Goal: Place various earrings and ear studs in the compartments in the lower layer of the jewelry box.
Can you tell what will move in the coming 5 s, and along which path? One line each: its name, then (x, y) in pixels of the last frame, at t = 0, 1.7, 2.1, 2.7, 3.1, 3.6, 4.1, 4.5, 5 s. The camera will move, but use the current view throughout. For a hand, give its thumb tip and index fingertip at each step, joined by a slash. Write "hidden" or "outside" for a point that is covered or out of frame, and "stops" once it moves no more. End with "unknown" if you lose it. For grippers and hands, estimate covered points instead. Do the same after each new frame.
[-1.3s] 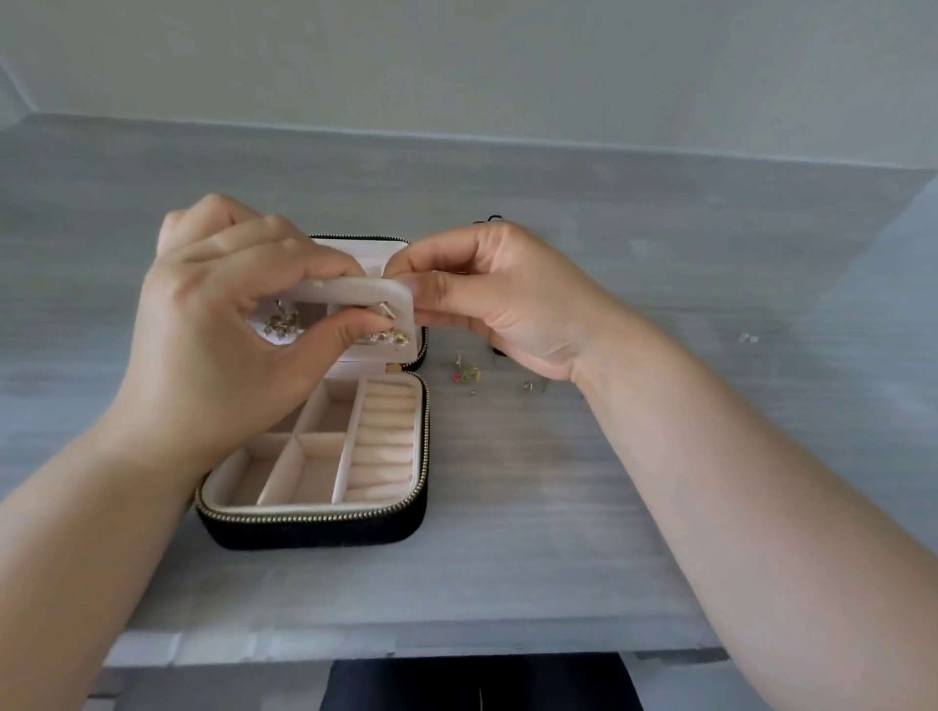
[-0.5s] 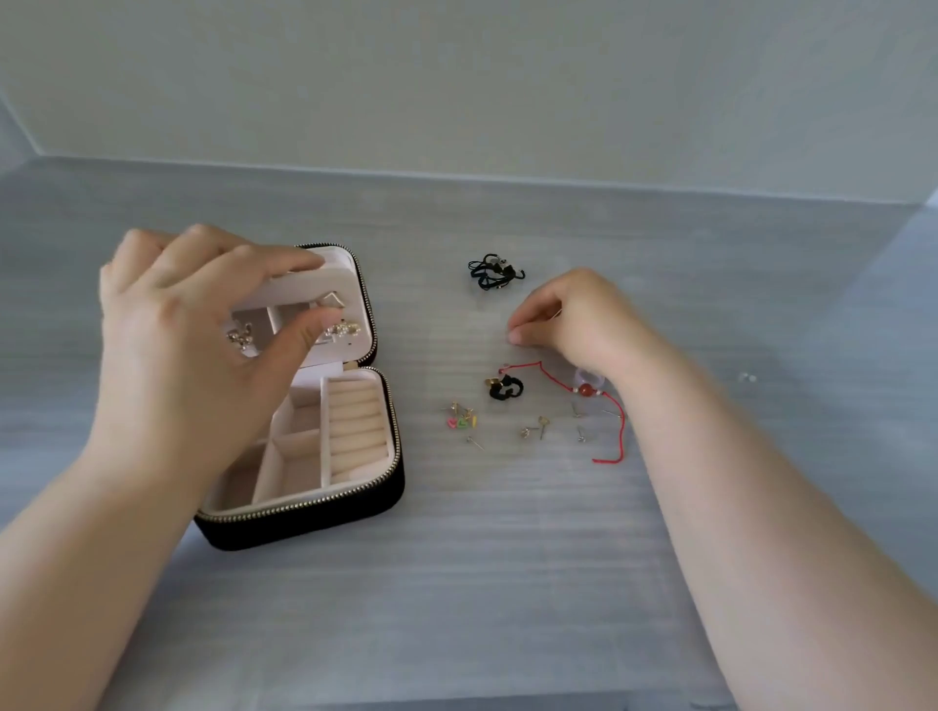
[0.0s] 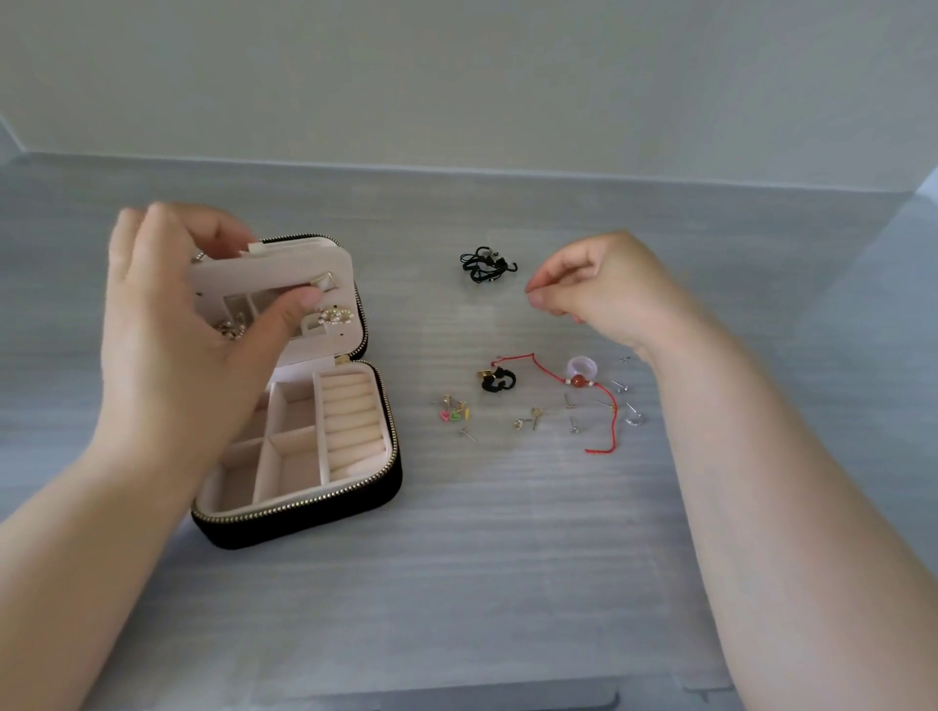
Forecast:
black jewelry box with pink lining: (293, 410) hidden (303, 356) (317, 384) (313, 397) (318, 403) (321, 401) (325, 394) (301, 400)
chunky black ring: (498, 380) (498, 380) (498, 380) (498, 380) (498, 380) (498, 380) (498, 380) (499, 374) (469, 356)
square gold earring: (528, 290) hidden (510, 320) stops
right hand: (525, 298)/(526, 291) (365, 311)/(361, 313) (512, 311)/(514, 299) (496, 322)/(491, 312) (451, 451)/(449, 432) (524, 360)/(531, 364) (531, 428)/(521, 411) (499, 387)/(499, 367) (460, 353)/(462, 355)

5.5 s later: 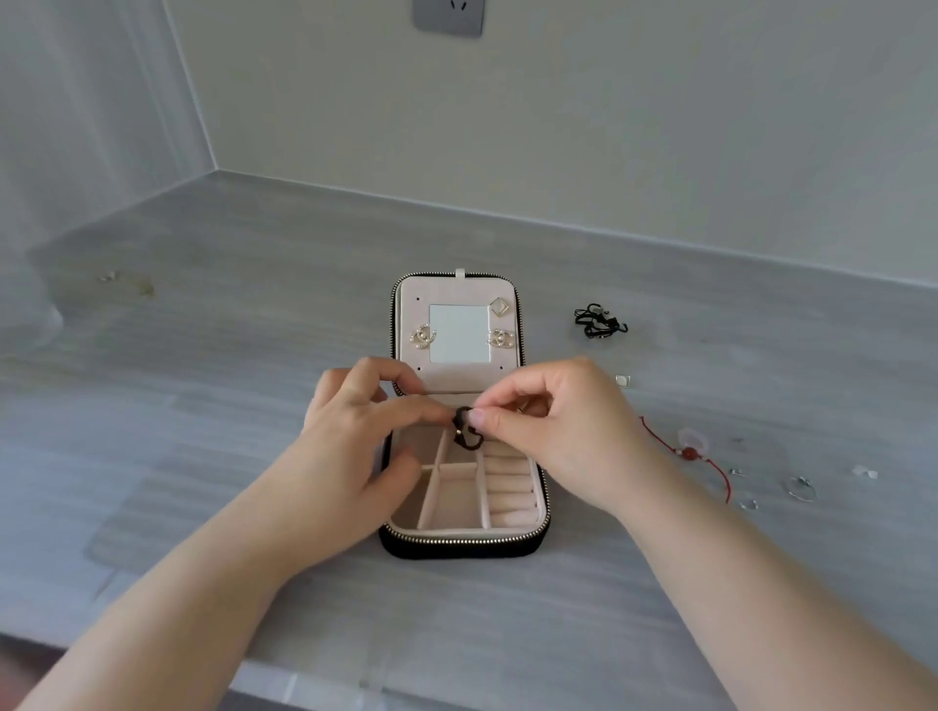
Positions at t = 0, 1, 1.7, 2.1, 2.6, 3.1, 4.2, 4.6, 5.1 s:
small gold ear stud: hidden hidden hidden (587, 442) (510, 409) (487, 428) stops
small pale gold ear stud: hidden hidden hidden hidden hidden hidden (559, 447) (549, 432) (522, 420)
left hand: (407, 450)/(459, 416) (430, 499)/(435, 463) (436, 496)/(426, 391) (435, 498)/(449, 392) (457, 500)/(465, 416) (459, 518)/(469, 421) (453, 497)/(507, 439) (516, 459)/(493, 414) (515, 473)/(499, 404)
right hand: (461, 415)/(466, 426) (576, 428)/(571, 410) (590, 368)/(592, 364) (576, 448)/(572, 429) (504, 409)/(505, 411) (477, 415)/(486, 419) (565, 429)/(549, 421) (543, 437)/(548, 436) (517, 431)/(512, 411)

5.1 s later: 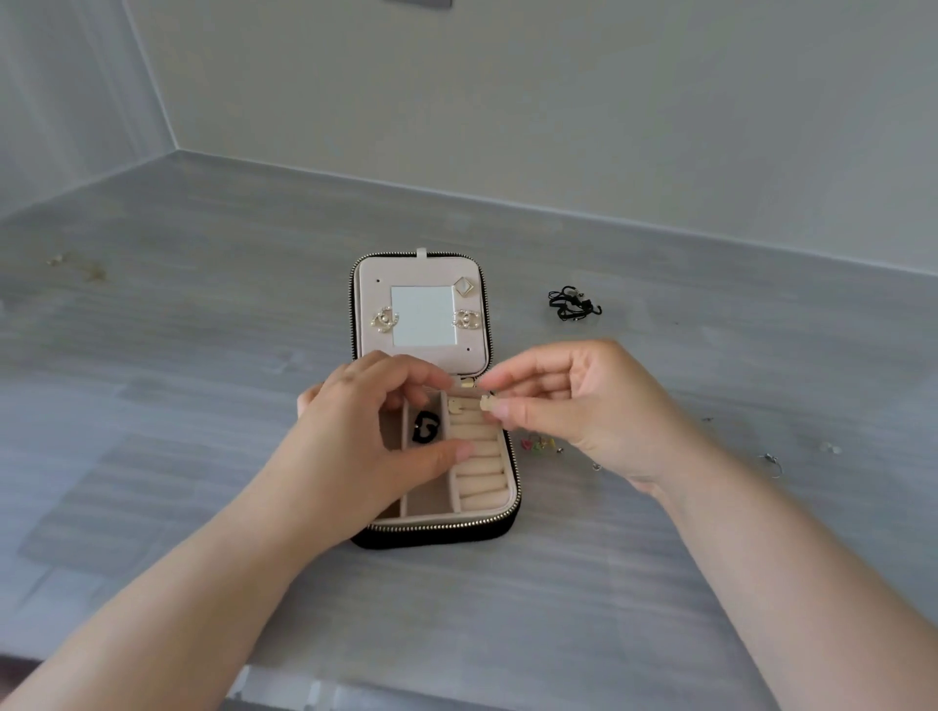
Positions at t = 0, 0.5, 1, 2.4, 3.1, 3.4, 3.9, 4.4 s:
thick black cord bracelet: (570, 303) (570, 303) (570, 303) (567, 294) (563, 315) (505, 315) (393, 370) (383, 393)
thin black cord bracelet: hidden hidden hidden hidden (546, 336) (516, 348) (544, 326) (544, 326)
left hand: (477, 455)/(463, 386) (482, 456)/(473, 401) (470, 448)/(474, 393) (468, 454)/(476, 383) (453, 438)/(435, 347) (457, 415)/(435, 309) (396, 380)/(401, 313) (379, 395)/(381, 371)
right hand: (483, 413)/(477, 392) (465, 386)/(457, 403) (458, 388)/(466, 393) (548, 298)/(563, 283) (566, 293)/(574, 296) (509, 305)/(517, 294) (417, 371)/(414, 353) (395, 405)/(398, 384)

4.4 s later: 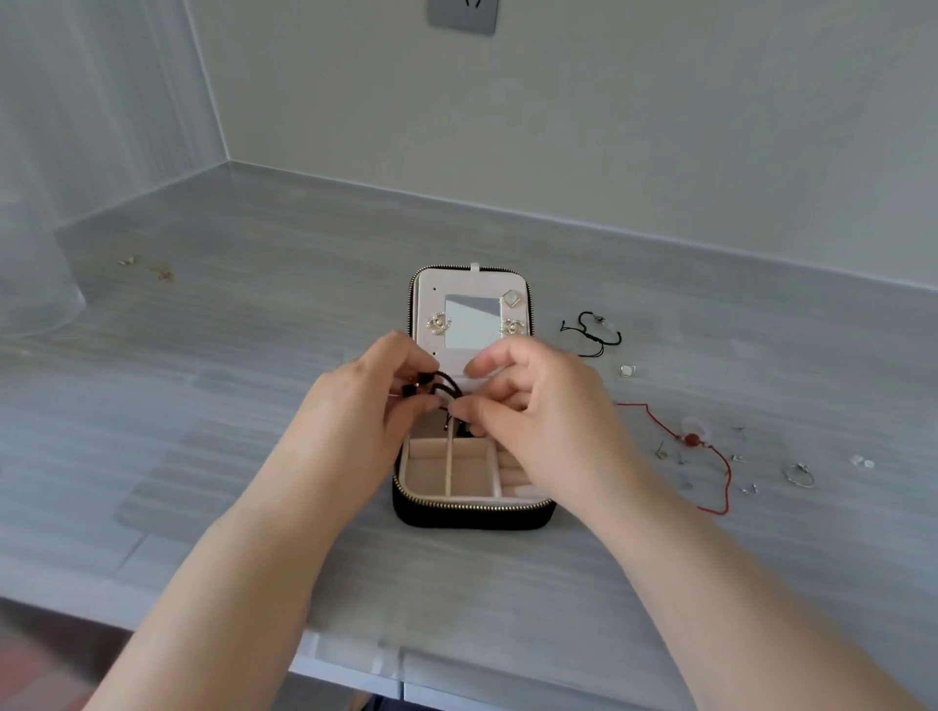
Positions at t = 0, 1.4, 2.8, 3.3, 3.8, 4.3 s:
thick black cord bracelet: (437, 390) (429, 417) stops
thin black cord bracelet: (592, 334) (592, 334) (586, 332) (581, 294) (439, 406) (440, 431)
left hand: (431, 393)/(435, 370) (422, 401)/(435, 376) (456, 431)/(419, 321) (441, 451)/(407, 309) (452, 441)/(450, 386) (438, 438)/(464, 434)
right hand: (448, 401)/(453, 381) (445, 418)/(436, 412) (594, 335)/(603, 321) (594, 282)/(592, 286) (458, 403)/(468, 407) (464, 427)/(461, 412)

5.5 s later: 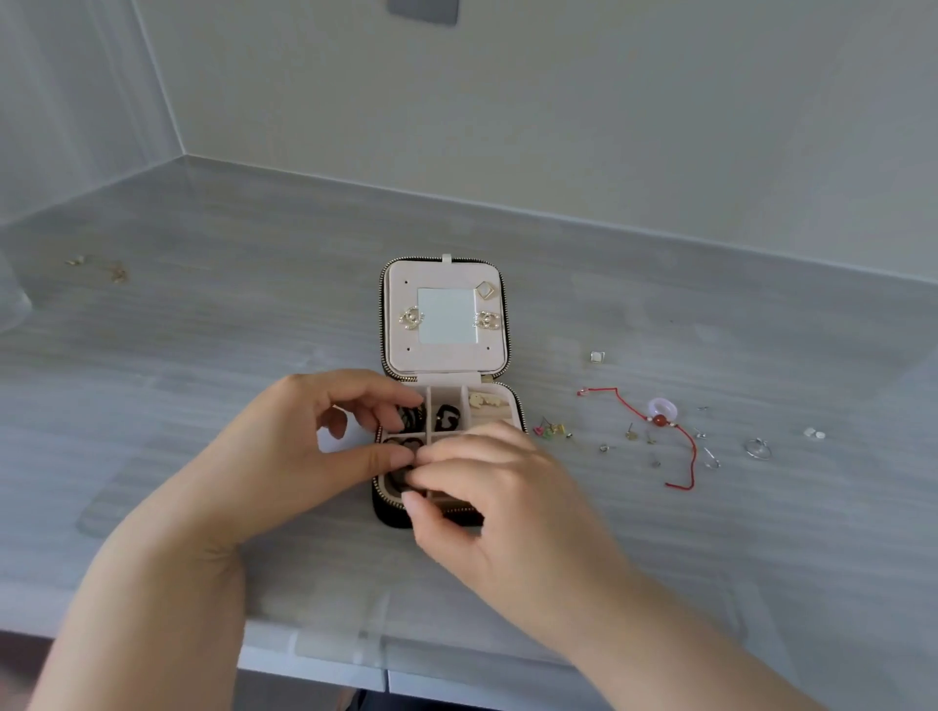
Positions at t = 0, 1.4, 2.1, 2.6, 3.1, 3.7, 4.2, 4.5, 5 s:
thin black cord bracelet: (402, 466) (418, 480) stops
translucent lilac ring: (663, 409) (653, 406) (447, 479) hidden hidden hidden hidden hidden hidden
red string bracelet with bead: (660, 421) (660, 421) (660, 421) (660, 421) (660, 421) (681, 345) (419, 378) (435, 402) (417, 425)
left hand: (412, 463)/(435, 401) (436, 457)/(432, 450) (448, 480)/(449, 441) (441, 481)/(456, 476) (452, 472)/(473, 408) (455, 466)/(463, 372) (454, 432)/(457, 393) (453, 441)/(464, 398) (419, 436)/(426, 433)
right hand: (404, 488)/(406, 495) (661, 411)/(637, 392) (443, 470)/(443, 470) (518, 424)/(487, 422) (657, 404)/(659, 412) (676, 334)/(683, 338) (412, 367)/(444, 343) (429, 384)/(448, 359) (409, 448)/(417, 425)

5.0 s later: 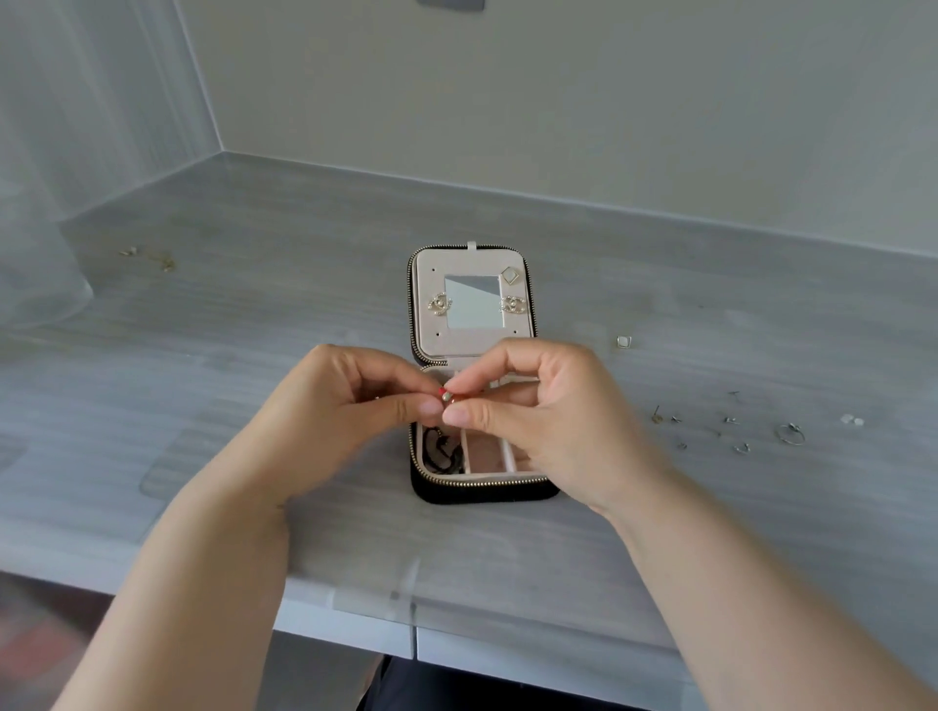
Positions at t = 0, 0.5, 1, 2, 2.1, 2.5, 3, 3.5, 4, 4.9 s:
red string bracelet with bead: (447, 399) (446, 406) (441, 441) (445, 461) (454, 459) (491, 413) stops
small silver ear stud: (631, 430) (631, 430) (631, 430) (631, 430) (631, 430) (631, 430) (621, 418) (607, 400) (563, 368) (510, 383)
left hand: (448, 410)/(455, 407) (449, 397)/(442, 381) (458, 427)/(472, 365) (458, 371)/(461, 322) (457, 365)/(474, 312) (508, 432)/(507, 343) (543, 464)/(520, 350) (552, 478)/(524, 318) (550, 435)/(512, 322) (570, 445)/(505, 366)
right hand: (439, 421)/(447, 398) (445, 426)/(452, 406) (437, 457)/(451, 445) (432, 446)/(429, 449) (436, 434)/(429, 437) (648, 402)/(646, 396) (609, 426)/(608, 405) (605, 395)/(596, 395) (558, 369)/(556, 358) (499, 390)/(505, 382)

